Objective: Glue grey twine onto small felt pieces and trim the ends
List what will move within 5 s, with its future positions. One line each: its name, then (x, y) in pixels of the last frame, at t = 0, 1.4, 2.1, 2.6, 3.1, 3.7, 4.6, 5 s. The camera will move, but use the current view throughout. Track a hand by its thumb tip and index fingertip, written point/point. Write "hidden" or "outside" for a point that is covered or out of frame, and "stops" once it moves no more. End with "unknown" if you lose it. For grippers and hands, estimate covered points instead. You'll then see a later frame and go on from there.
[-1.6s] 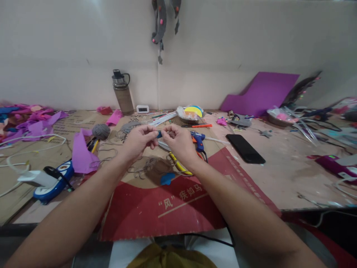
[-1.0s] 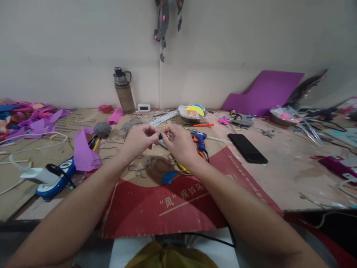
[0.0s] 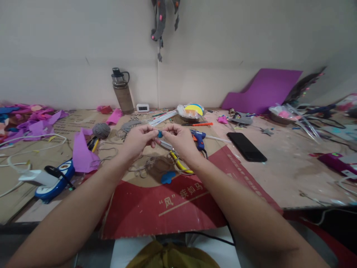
small blue felt piece: (160, 134) (149, 126) (146, 126) (146, 123) (145, 127) (150, 129) stops
blue hot glue gun: (199, 137) (199, 137) (199, 137) (195, 136) (201, 122) (178, 129) stops
left hand: (161, 132)/(159, 134) (149, 125)/(147, 127) (145, 123)/(143, 125) (145, 122)/(143, 123) (144, 127)/(144, 128) (147, 128)/(147, 130) (150, 128)/(148, 130) (150, 128)/(148, 131)
right hand: (162, 132)/(163, 133) (156, 141)/(154, 146) (167, 141)/(169, 146) (193, 144)/(193, 142) (194, 130)/(194, 125) (176, 142)/(173, 136) (174, 143)/(172, 132) (173, 144)/(171, 132)

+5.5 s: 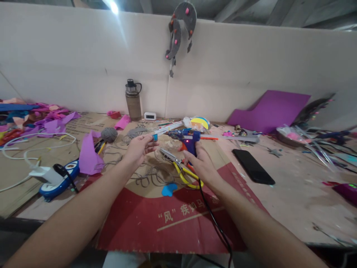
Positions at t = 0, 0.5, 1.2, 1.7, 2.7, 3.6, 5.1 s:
small blue felt piece: (155, 138) (159, 137) (160, 138) (164, 141) (169, 144) (168, 150) (165, 147)
blue hot glue gun: (190, 139) (195, 145) (203, 154) stops
left hand: (153, 136)/(153, 138) (155, 138)/(155, 138) (158, 138)/(157, 139) (162, 140)/(160, 140) (168, 143)/(168, 145) (166, 150)/(167, 151) (163, 146)/(164, 146)

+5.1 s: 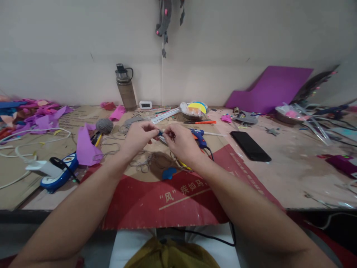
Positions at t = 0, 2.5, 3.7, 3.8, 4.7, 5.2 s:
small blue felt piece: (160, 133) (146, 121) (148, 125) stops
blue hot glue gun: (199, 136) (200, 124) (171, 128) stops
left hand: (159, 132)/(159, 132) (143, 119)/(142, 120) (146, 124)/(146, 124) (146, 124)/(146, 123) stops
right hand: (166, 135)/(165, 138) (195, 131)/(196, 132) (171, 138)/(170, 127) (171, 138)/(170, 126) (172, 138)/(171, 126) (171, 139)/(170, 130)

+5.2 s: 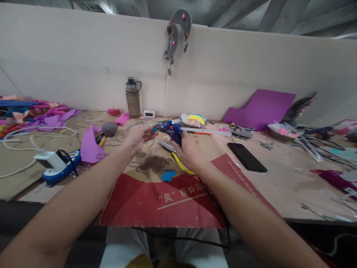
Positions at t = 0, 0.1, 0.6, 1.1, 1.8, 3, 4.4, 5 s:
small blue felt piece: (155, 129) (155, 129) (153, 127) (151, 126) (160, 129) (168, 133) (171, 139) (171, 142)
blue hot glue gun: (174, 130) (174, 130) (175, 129) (177, 129) (192, 139) (200, 143) stops
left hand: (153, 128)/(153, 127) (153, 128)/(153, 127) (150, 126)/(150, 126) (149, 126)/(148, 125) (158, 129)/(159, 128) (168, 132)/(165, 132) (171, 138)/(169, 139) (169, 142)/(173, 141)
right hand: (173, 141)/(173, 134) (173, 140)/(173, 133) (174, 140)/(173, 132) (174, 140)/(174, 130) (192, 130)/(194, 132) (172, 133)/(174, 138) (174, 138)/(174, 140) (174, 139)/(172, 142)

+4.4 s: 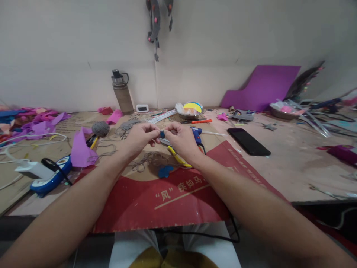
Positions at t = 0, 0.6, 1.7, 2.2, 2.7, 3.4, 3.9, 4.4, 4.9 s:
small blue felt piece: (162, 134) (163, 136) (162, 137) (146, 123) (125, 113) (89, 94) (131, 110) (149, 123) (143, 120)
blue hot glue gun: (196, 134) (196, 134) (196, 134) (196, 134) (196, 134) (196, 134) (189, 133) (185, 125) (179, 113)
left hand: (162, 132)/(160, 133) (161, 136)/(165, 135) (160, 136)/(163, 137) (145, 122)/(145, 124) unknown
right hand: (166, 132)/(166, 134) (166, 133)/(165, 136) (166, 135)/(166, 138) (158, 140)/(157, 145) (143, 182)/(139, 184) (159, 141)/(160, 149) (189, 128)/(194, 132) unknown

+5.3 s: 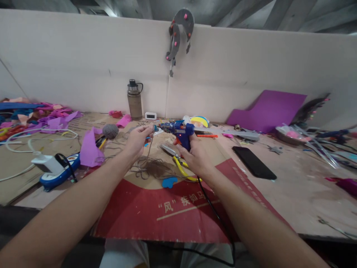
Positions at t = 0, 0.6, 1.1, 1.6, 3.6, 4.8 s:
small blue felt piece: (156, 129) (159, 129) (157, 129) (157, 129) (162, 132) (168, 136)
blue hot glue gun: (184, 132) (183, 132) (183, 132) (183, 132) (199, 143) (207, 148)
left hand: (155, 126)/(153, 130) (159, 128)/(156, 131) (157, 127)/(154, 130) (158, 127)/(155, 131) (159, 134)/(161, 133) (169, 134)/(168, 135)
right hand: (179, 144)/(177, 138) (178, 144)/(177, 136) (179, 144)/(177, 136) (178, 144)/(177, 133) (199, 136)/(199, 139) (172, 135)/(172, 139)

